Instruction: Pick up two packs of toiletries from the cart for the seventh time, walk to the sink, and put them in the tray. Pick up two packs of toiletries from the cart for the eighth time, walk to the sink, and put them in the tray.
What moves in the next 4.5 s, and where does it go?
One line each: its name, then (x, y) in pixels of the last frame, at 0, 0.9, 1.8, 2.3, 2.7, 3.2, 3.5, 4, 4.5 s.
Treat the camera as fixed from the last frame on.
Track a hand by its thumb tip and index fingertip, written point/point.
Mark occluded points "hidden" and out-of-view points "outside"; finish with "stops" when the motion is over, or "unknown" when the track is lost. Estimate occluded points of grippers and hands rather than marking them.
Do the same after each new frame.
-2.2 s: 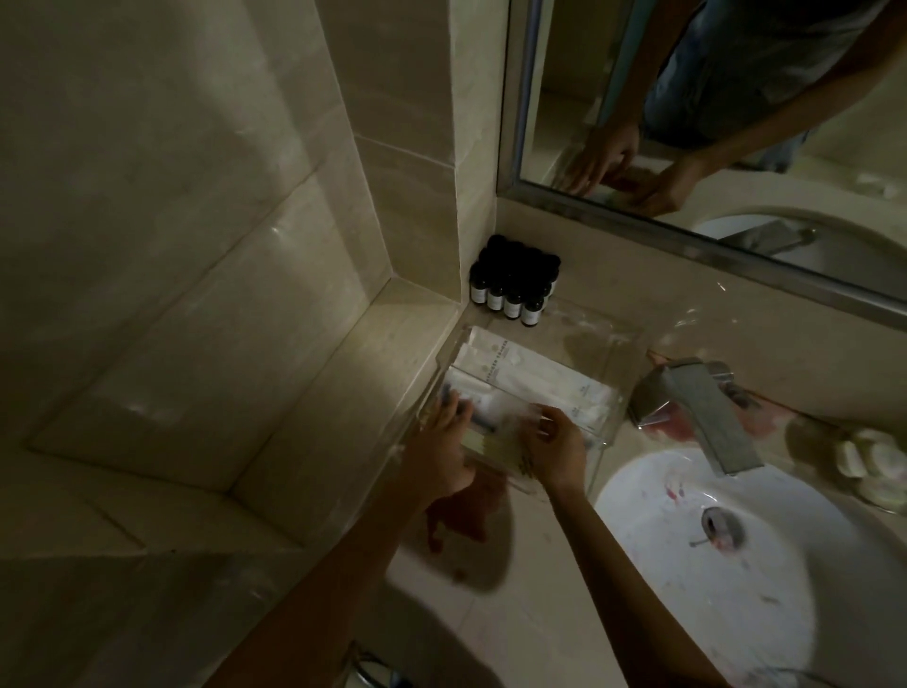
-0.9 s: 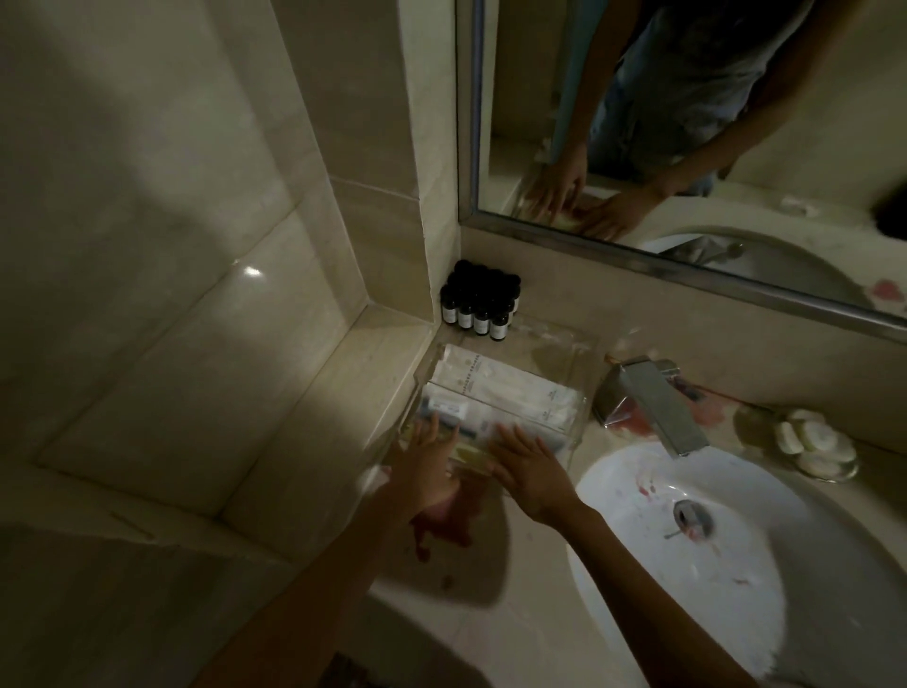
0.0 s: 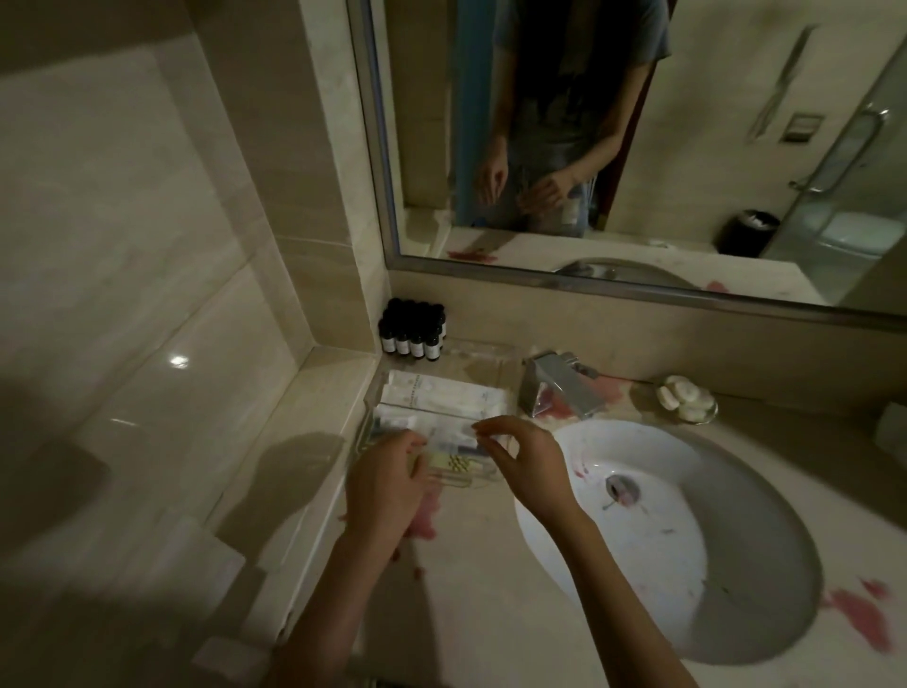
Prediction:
left hand: (425, 445)/(426, 433) outside unknown
right hand: (481, 439)/(474, 431) outside unknown

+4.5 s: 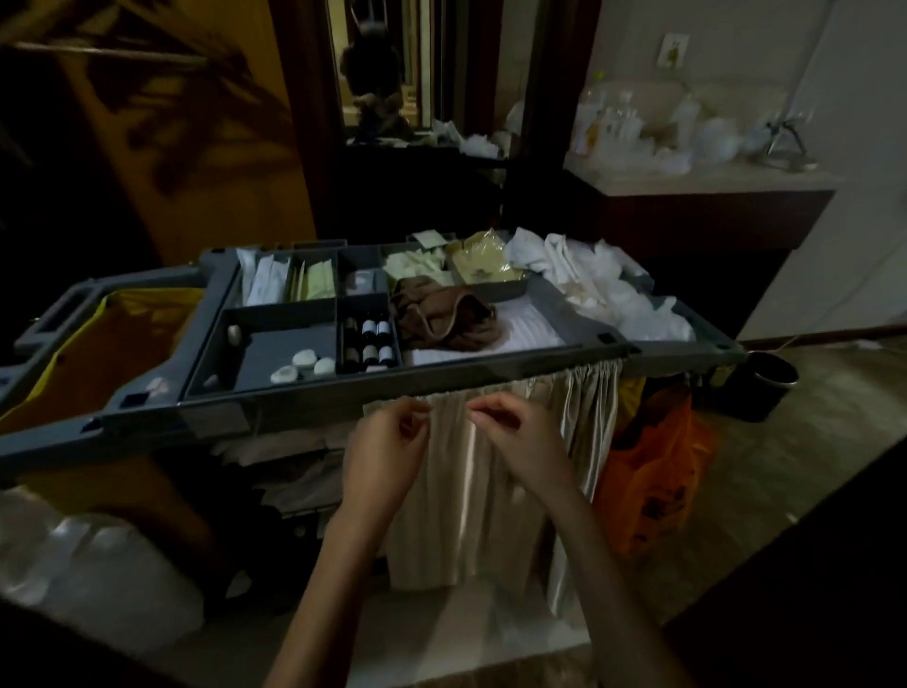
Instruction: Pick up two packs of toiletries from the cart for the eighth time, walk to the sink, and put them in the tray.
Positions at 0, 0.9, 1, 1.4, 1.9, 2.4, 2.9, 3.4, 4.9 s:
pale green striped toiletry sachet: hidden hidden hidden hidden hidden (419, 283) (424, 284) (415, 269) (375, 258)
left hand: (430, 421)/(435, 409) (376, 270)/(379, 265) (369, 268)/(374, 263) (382, 268)/(385, 262) (379, 270)/(381, 264) (385, 274)/(387, 264) (407, 279)/(410, 269) (406, 269)/(397, 254) (368, 265)/(358, 252)
right hand: (471, 414)/(464, 407) (410, 267)/(407, 263) (403, 259)/(399, 256) (410, 265)/(406, 260) (409, 271)/(407, 263) (417, 289)/(432, 265) (419, 286)/(431, 273) (415, 258)/(424, 258) (415, 287)/(418, 259)

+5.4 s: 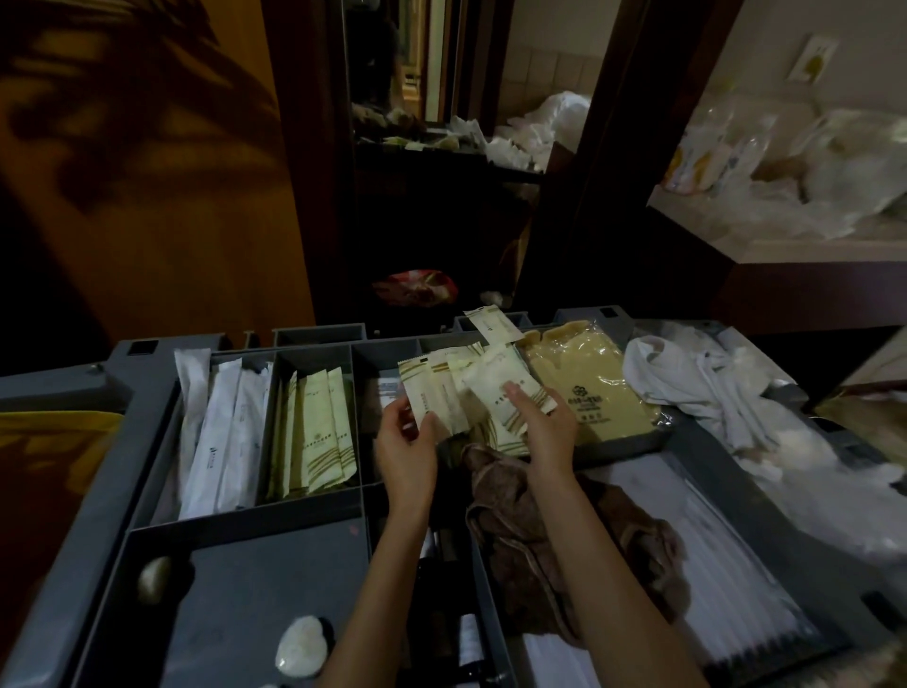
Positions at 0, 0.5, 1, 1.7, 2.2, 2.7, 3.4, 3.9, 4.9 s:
pale green striped toiletry sachet: (506, 384) (498, 384) (497, 395) (580, 395) outside hidden hidden hidden hidden
pale green striped toiletry sachet: (432, 397) (469, 393) (450, 400) (531, 403) outside hidden hidden hidden hidden
left hand: (426, 413)/(416, 393) (476, 411)/(462, 401) (455, 412)/(440, 404) (528, 413)/(528, 390) outside unknown
right hand: (504, 389)/(515, 385) (481, 403)/(491, 385) (491, 404)/(485, 386) (574, 412)/(563, 389) outside unknown

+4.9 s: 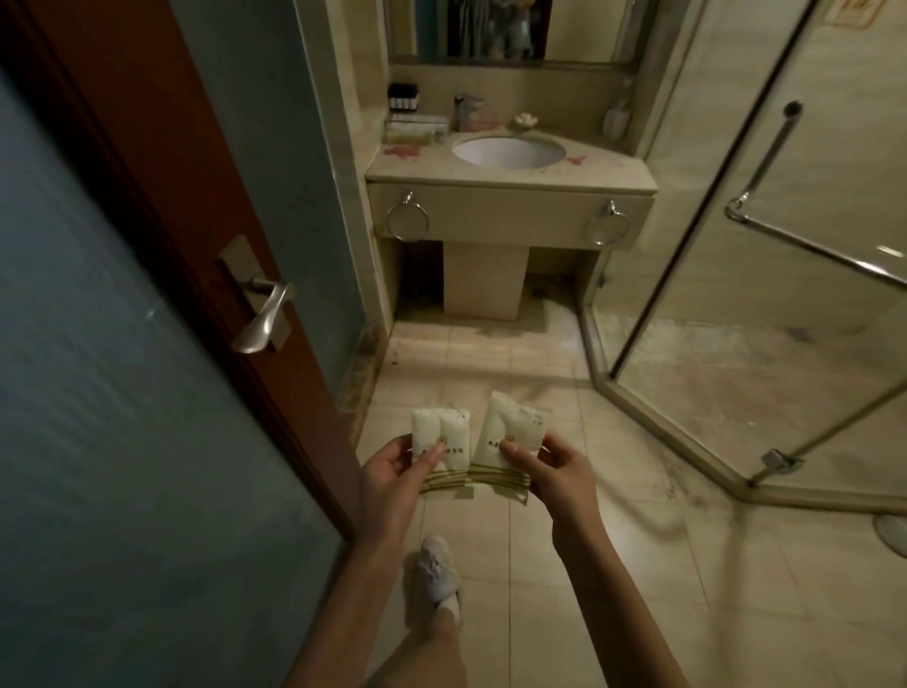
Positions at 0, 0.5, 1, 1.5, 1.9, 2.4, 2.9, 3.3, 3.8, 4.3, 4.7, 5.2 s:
pale green striped toiletry sachet: (509, 444) (463, 286) (472, 213) (474, 174) (446, 147) (428, 129) (399, 134) stops
pale green striped toiletry sachet: (442, 451) (425, 274) (447, 203) (438, 172) (416, 150) (401, 141) (397, 135) (404, 145) (403, 157) (404, 157) (397, 139) (411, 135)
left hand: (442, 449)/(439, 434) (424, 256)/(423, 258) (443, 179)/(443, 185) (438, 150)/(433, 156) (412, 132)/(411, 137) (392, 122)/(394, 121) (392, 118)/(392, 114) (397, 127)/(395, 120) (400, 139)/(395, 132) (399, 138)/(396, 133) (395, 118)/(395, 124) (404, 122)/(401, 124)
right hand: (501, 450)/(508, 436) (458, 265)/(455, 270) (469, 191)/(467, 195) (473, 153)/(472, 158) (443, 127)/(443, 132) (425, 112)/(424, 114) (400, 120)/(406, 119) (402, 125)/(404, 130) (403, 126)/(405, 128) (405, 127)/(404, 129) (412, 113)/(412, 115) (410, 121)/(411, 124)

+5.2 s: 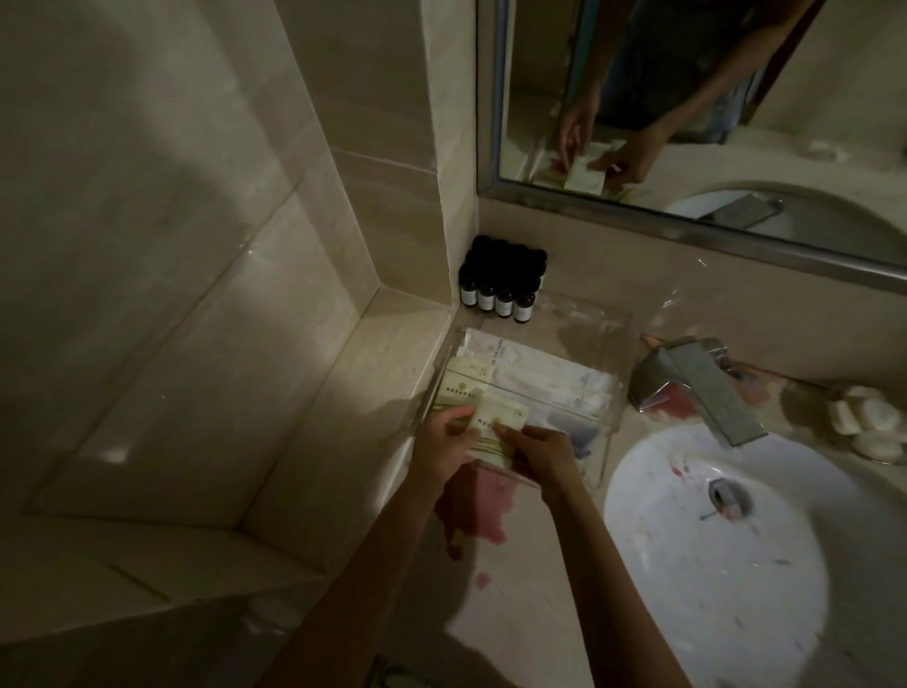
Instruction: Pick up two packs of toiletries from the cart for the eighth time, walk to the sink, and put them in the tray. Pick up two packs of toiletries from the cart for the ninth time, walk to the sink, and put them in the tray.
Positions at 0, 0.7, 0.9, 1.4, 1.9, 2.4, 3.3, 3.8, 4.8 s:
pale green striped toiletry sachet: (495, 427) (503, 409) (508, 410) (503, 406) (503, 406) (505, 408) (505, 408) (505, 408) hidden
left hand: (477, 433)/(471, 410) (482, 431)/(482, 421) (486, 430)/(485, 419) (481, 432)/(481, 419) (478, 437)/(478, 403) (455, 467)/(468, 443) (367, 657)/(370, 645) outside unknown
right hand: (494, 428)/(498, 435) (511, 413)/(514, 420) (517, 416)/(521, 423) (519, 403)/(529, 412) (523, 407)/(529, 417) (536, 434)/(538, 433) (417, 615)/(415, 623) outside unknown

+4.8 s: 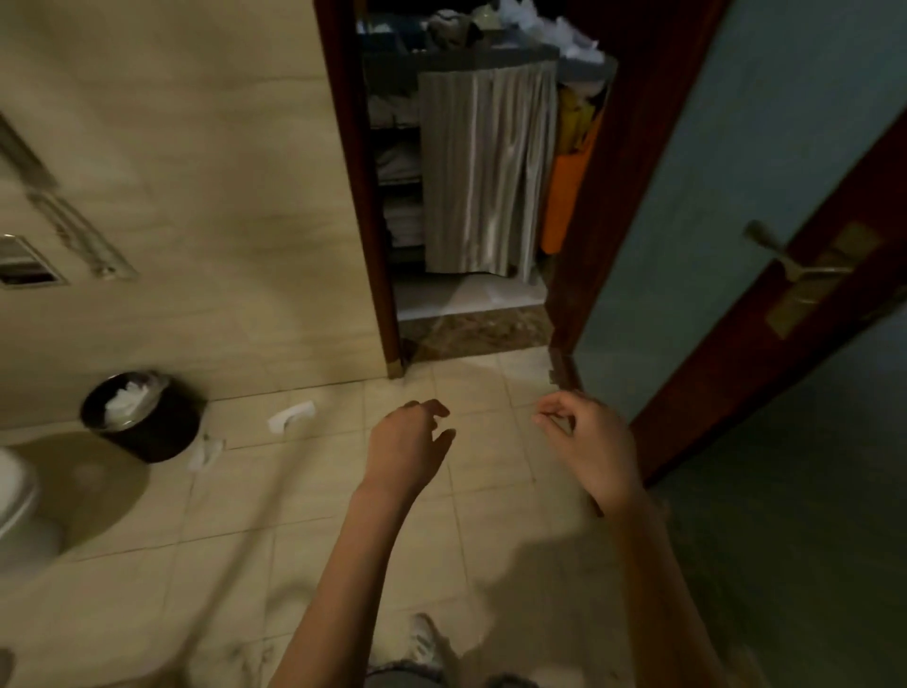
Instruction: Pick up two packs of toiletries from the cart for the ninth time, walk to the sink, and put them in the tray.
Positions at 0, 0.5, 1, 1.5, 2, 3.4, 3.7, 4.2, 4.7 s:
left hand: (454, 422)/(449, 403) (401, 348)/(401, 338) (453, 202)/(449, 207) (472, 168)/(472, 171) (469, 91)/(469, 93) (438, 16)/(439, 11) (435, 22)/(433, 14) (427, 32)/(428, 17) (432, 24)/(429, 9)
right hand: (535, 416)/(534, 408) (442, 333)/(442, 327) (480, 176)/(481, 170) (497, 157)/(496, 155) (488, 90)/(487, 88) (452, 17)/(450, 17) (449, 17)/(447, 18) (440, 24)/(447, 5) (441, 25)/(437, 20)

